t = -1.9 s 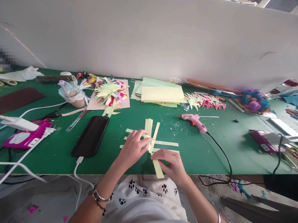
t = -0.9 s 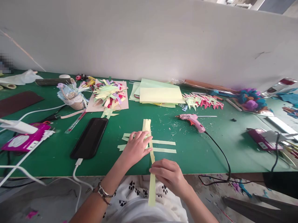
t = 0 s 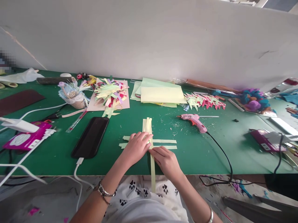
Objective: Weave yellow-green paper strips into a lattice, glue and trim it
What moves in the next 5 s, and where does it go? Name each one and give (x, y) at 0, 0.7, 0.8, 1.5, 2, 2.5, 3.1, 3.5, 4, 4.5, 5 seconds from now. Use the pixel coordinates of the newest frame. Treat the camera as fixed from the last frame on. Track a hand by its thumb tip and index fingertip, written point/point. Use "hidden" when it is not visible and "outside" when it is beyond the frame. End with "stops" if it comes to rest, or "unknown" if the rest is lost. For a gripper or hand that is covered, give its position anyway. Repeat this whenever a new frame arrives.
left hand: (150, 142)/(153, 137) (131, 152)/(130, 155) (132, 157)/(133, 157) (149, 165)/(147, 147) (150, 163)/(149, 146) (150, 166)/(153, 147) (150, 169)/(154, 149) (150, 169)/(154, 146) (150, 153)/(151, 145) (147, 141)/(149, 143) (146, 138)/(147, 144)
right hand: (154, 154)/(149, 152) (156, 152)/(149, 150) (155, 152)/(148, 151) (159, 153)/(148, 150) (161, 156)/(149, 152) (161, 159)/(151, 152) (159, 140)/(158, 140) (157, 140)/(158, 144) (155, 139)/(157, 143) (160, 133)/(153, 140) (156, 173)/(149, 172)

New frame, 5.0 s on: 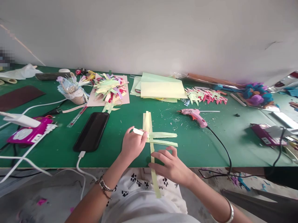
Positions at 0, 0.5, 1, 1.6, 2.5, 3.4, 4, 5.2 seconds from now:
long pale yellow paper strip: (152, 154) (153, 130) (151, 130) (151, 130) (152, 128) (153, 128) (151, 127) (150, 126)
left hand: (146, 132)/(147, 138) (146, 133)/(146, 139) (150, 137)/(148, 139) (147, 135)/(147, 139) (148, 140)/(149, 139) (147, 140)/(151, 133) (146, 142)/(149, 133) (145, 141)/(145, 139)
right hand: (155, 166)/(149, 165) (152, 125)/(152, 127) (154, 134)/(152, 132) (151, 145)/(151, 139) (155, 140)/(154, 137) (157, 141)/(154, 139) (155, 142)/(152, 137) (152, 143)/(152, 135)

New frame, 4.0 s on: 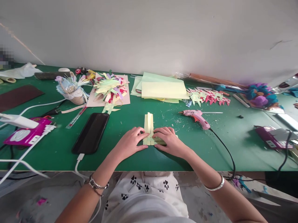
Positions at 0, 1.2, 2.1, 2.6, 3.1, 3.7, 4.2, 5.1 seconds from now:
long pale yellow paper strip: (152, 129) (151, 128) (152, 123) (152, 130) stops
left hand: (147, 144)/(150, 135) (146, 144)/(146, 141) (149, 136)/(145, 142) (147, 134)/(143, 141) (145, 134)/(145, 140) stops
right hand: (156, 145)/(153, 140) (153, 145)/(153, 138) (151, 133)/(150, 135) (149, 131)/(152, 117) (152, 130)/(150, 118) (152, 128)/(149, 118) (152, 128)/(150, 119) (157, 129)/(155, 118)

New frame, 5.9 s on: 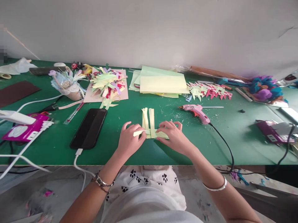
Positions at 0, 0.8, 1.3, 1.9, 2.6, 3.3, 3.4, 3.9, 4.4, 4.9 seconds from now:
long pale yellow paper strip: (152, 125) (152, 125) (152, 128) (153, 150) (154, 151) stops
left hand: (143, 131)/(144, 136) (149, 133)/(151, 133) (153, 133)/(154, 134) (152, 134)/(155, 133) (151, 136)/(148, 136) (150, 135)/(149, 136) (150, 135)/(150, 136) (152, 131)/(151, 133) (150, 127)/(151, 131) (150, 127)/(152, 131)
right hand: (158, 136)/(158, 134) (152, 135)/(153, 133) (156, 140)/(153, 141) (156, 152)/(151, 150) (157, 151)/(152, 152) (163, 133)/(161, 131) (163, 131)/(161, 132) (161, 129)/(159, 131) (159, 138)/(156, 135) (158, 135)/(157, 136)

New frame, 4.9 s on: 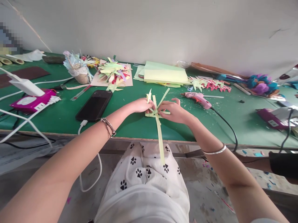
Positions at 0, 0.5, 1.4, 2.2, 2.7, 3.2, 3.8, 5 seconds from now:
left hand: (153, 105)/(154, 111) (154, 108)/(154, 112) (154, 109)/(153, 113) (151, 111)/(154, 111) (155, 112)/(153, 112) (156, 115)/(154, 113) (154, 113)/(152, 113) (154, 111)/(154, 113)
right hand: (160, 112)/(159, 115) (162, 113)/(159, 114) (157, 105)/(156, 106) (166, 112)/(161, 110) (167, 106)/(161, 108) (160, 112)/(157, 110) (162, 114)/(157, 110) (167, 110)/(165, 110)

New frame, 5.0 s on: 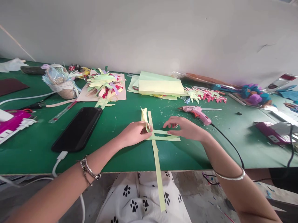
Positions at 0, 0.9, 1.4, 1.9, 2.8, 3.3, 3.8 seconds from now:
long pale yellow paper strip: (156, 152) (156, 152) (156, 152) (156, 152) (152, 142) (156, 108) hidden
left hand: (152, 133)/(151, 135) (151, 133)/(150, 132) (152, 129)/(151, 133) (149, 126)/(149, 135) (150, 128)/(150, 135) (149, 129)/(149, 135) (151, 131)/(147, 135)
right hand: (167, 132)/(164, 130) (164, 125)/(162, 128) (163, 135)/(158, 126) (160, 130)/(157, 129) (159, 103)/(155, 103) (164, 80)/(160, 79) unknown

